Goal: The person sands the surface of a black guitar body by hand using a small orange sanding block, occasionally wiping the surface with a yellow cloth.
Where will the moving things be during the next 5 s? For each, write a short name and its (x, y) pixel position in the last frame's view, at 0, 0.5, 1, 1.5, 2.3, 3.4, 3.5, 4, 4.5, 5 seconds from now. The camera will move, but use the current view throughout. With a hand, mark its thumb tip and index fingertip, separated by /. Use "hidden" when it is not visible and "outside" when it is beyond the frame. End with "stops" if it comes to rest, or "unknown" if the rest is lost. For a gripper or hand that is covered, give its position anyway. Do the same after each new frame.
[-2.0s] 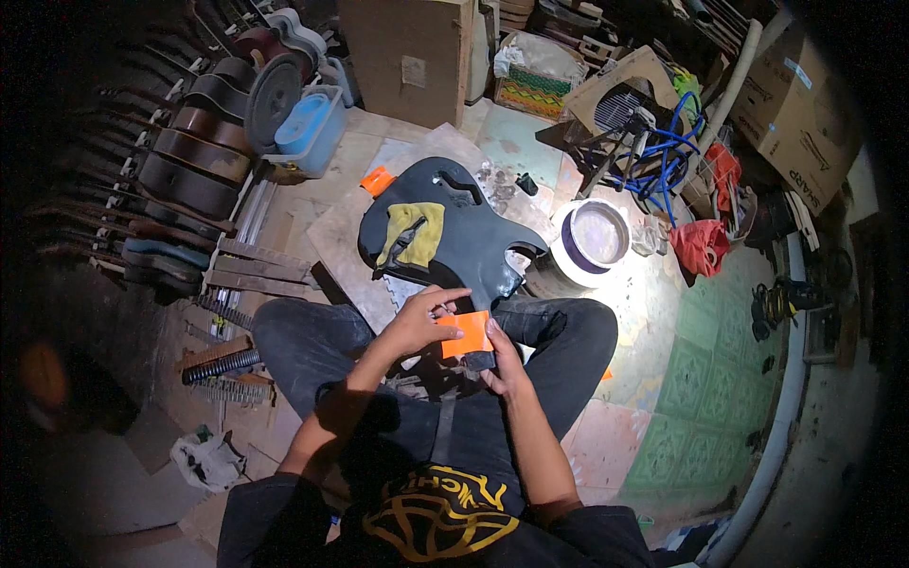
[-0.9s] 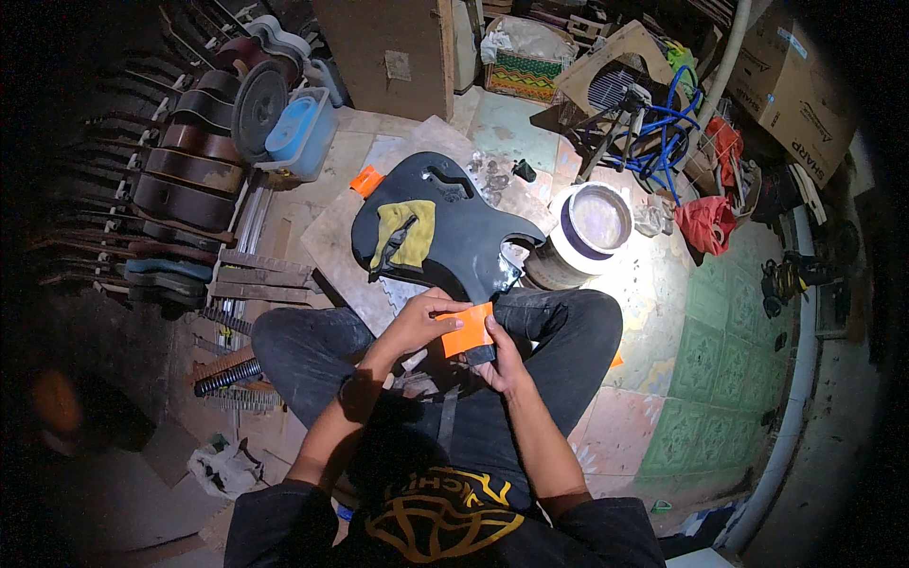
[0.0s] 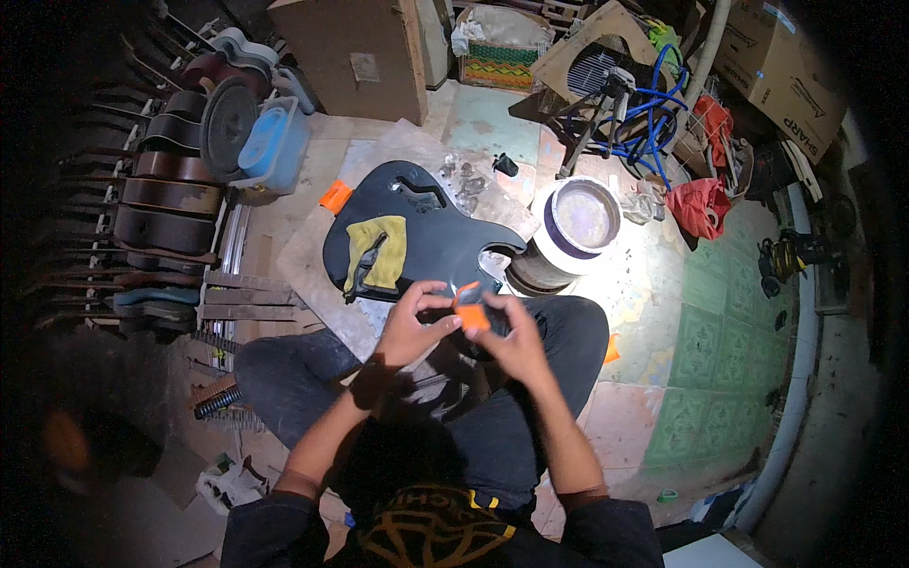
sanding block wrapped in orange sandpaper: (476, 317) (595, 220) (593, 220) (506, 283) (488, 314) (468, 319) (467, 319) (470, 323) (456, 307) (453, 296)
left hand: (455, 322)/(439, 287) (435, 231)/(415, 206) (452, 244)/(426, 219) (434, 231)/(416, 217) (425, 242)/(410, 222) stops
right hand: (474, 327)/(487, 299) (591, 230)/(600, 209) (593, 229)/(597, 209) (500, 285)/(514, 264) (484, 318)/(496, 298) (464, 337)/(466, 312) (463, 334)/(466, 311) (463, 339)/(465, 317) (449, 316)/(455, 298) (445, 303)/(452, 285)

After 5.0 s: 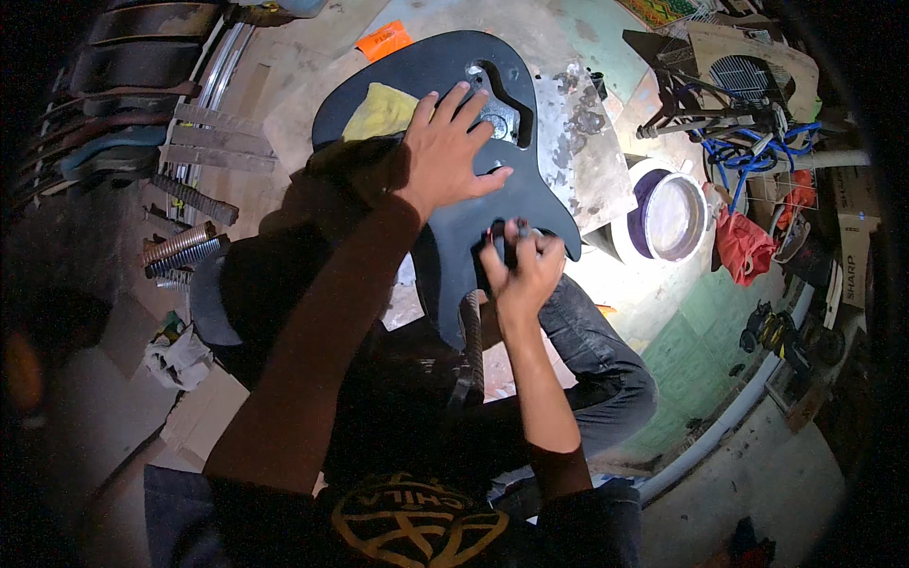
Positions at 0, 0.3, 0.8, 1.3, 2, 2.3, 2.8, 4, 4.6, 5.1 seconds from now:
sanding block wrapped in orange sandpaper: (504, 244) (505, 247) (504, 293) (506, 253) (504, 288) (505, 286) (506, 250) (510, 239) (513, 235) (505, 280)
right hand: (489, 247)/(509, 231) (489, 251)/(509, 240) (485, 278)/(507, 266) (491, 257)/(512, 240) (489, 285)/(509, 275) (488, 288)/(507, 277) (494, 258)/(514, 246) (494, 243)/(517, 228) (496, 239)/(522, 228) (488, 277)/(511, 268)

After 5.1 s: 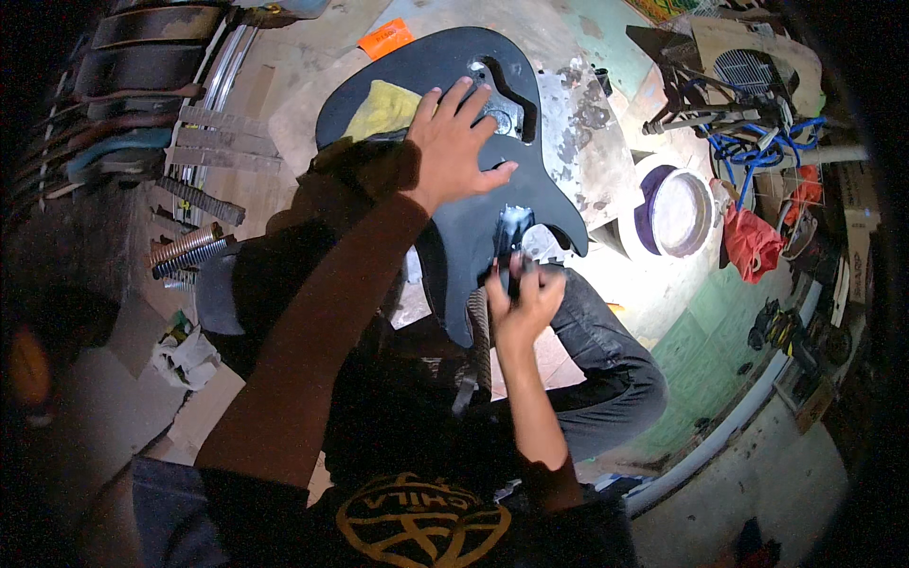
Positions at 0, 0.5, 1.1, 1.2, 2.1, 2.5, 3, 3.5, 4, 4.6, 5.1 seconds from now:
sanding block wrapped in orange sandpaper: (510, 275) (509, 261) (507, 250) (499, 282) (489, 279) (497, 228) (508, 285) (511, 242) (510, 244) (511, 251) (511, 287)
right hand: (493, 273)/(516, 264) (493, 262)/(515, 252) (488, 256)/(511, 247) (479, 284)/(498, 274) (473, 282)/(490, 270) (479, 228)/(503, 214) (483, 283)/(512, 267) (493, 251)/(516, 238) (495, 246)/(519, 234) (494, 251)/(517, 246) (490, 277)/(514, 268)

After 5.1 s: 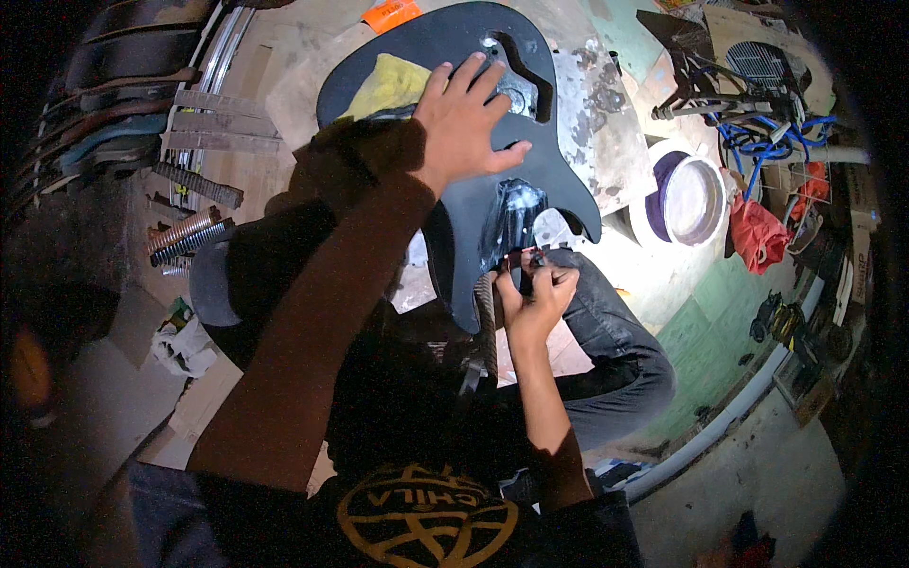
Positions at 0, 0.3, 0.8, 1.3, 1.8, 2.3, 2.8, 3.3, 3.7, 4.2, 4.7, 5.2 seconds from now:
sanding block wrapped in orange sandpaper: (521, 270) (520, 267) (526, 218) (527, 234) (522, 276) (562, 317) (554, 303) (571, 312) (582, 319) (572, 315) stops
yellow cloth with dark trim: (384, 98) (384, 98) (384, 98) (384, 98) (384, 98) (409, 102) (528, 215) (501, 227) (478, 237) (521, 228) (518, 312) (500, 227)
left hand: (520, 142)/(504, 99) (522, 141)/(502, 98) (520, 140)/(502, 99) (521, 139)/(504, 96) (519, 139)/(502, 94) (443, 116)/(393, 61) (526, 231)/(536, 188) (521, 294)/(531, 271) (472, 233)/(465, 187) (511, 234)/(517, 208) (507, 312)/(519, 288) (488, 244)/(501, 216)
right hand: (500, 259)/(525, 250) (499, 268)/(522, 260) (506, 225)/(529, 212) (507, 234)/(532, 225) (508, 275)/(529, 267) (558, 304)/(576, 301) (554, 288)/(571, 282) (586, 296)/(595, 285) (605, 306)/(609, 293) (595, 301)/(598, 285) stops

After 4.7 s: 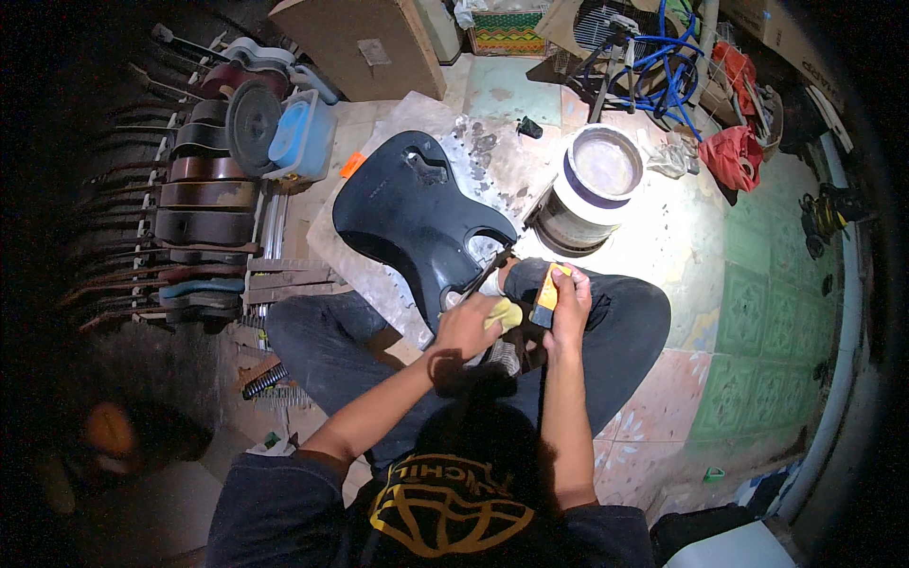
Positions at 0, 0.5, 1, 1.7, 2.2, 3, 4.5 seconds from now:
sanding block wrapped in orange sandpaper: (550, 294) (544, 292) (542, 291) (536, 295) stops
yellow cloth with dark trim: (500, 315) (457, 260) (386, 205) (365, 219) stops
left hand: (496, 322)/(497, 300) (461, 279)/(460, 255) (391, 212)/(372, 195) (506, 328)/(504, 271) (505, 318)/(498, 267) (507, 318)/(499, 264) (441, 248)/(416, 217)
right hand: (555, 270)/(560, 265) (549, 269)/(554, 263) (545, 268)/(552, 263) (539, 270)/(547, 263) (541, 272)/(547, 265) (539, 271)/(547, 264) (532, 270)/(541, 264)

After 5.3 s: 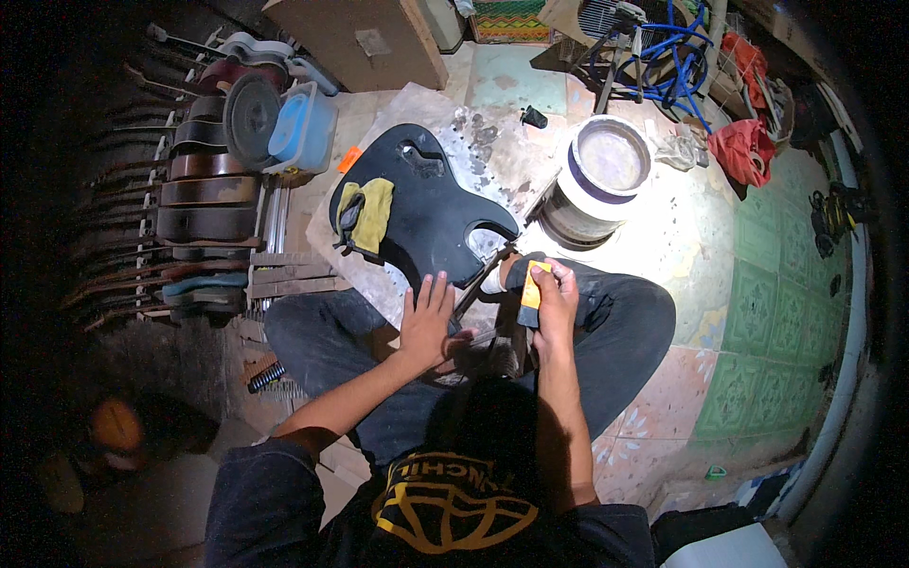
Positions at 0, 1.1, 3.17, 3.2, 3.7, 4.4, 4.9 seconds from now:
sanding block wrapped in orange sandpaper: (534, 291) hidden (549, 333) (549, 332) (533, 318) (629, 174) (636, 168)
left hand: (473, 328)/(450, 283) (443, 228)/(401, 199) (533, 322)/(539, 300) (533, 321)/(540, 299) (513, 308)/(518, 286) (420, 202)/(388, 192) (409, 210)/(380, 199)
right hand: (535, 269)/(543, 260) (449, 452)/(440, 433) (578, 309)/(545, 304) (579, 307)/(546, 302) (552, 303)/(538, 291) (622, 166)/(631, 161) (627, 172)/(641, 160)

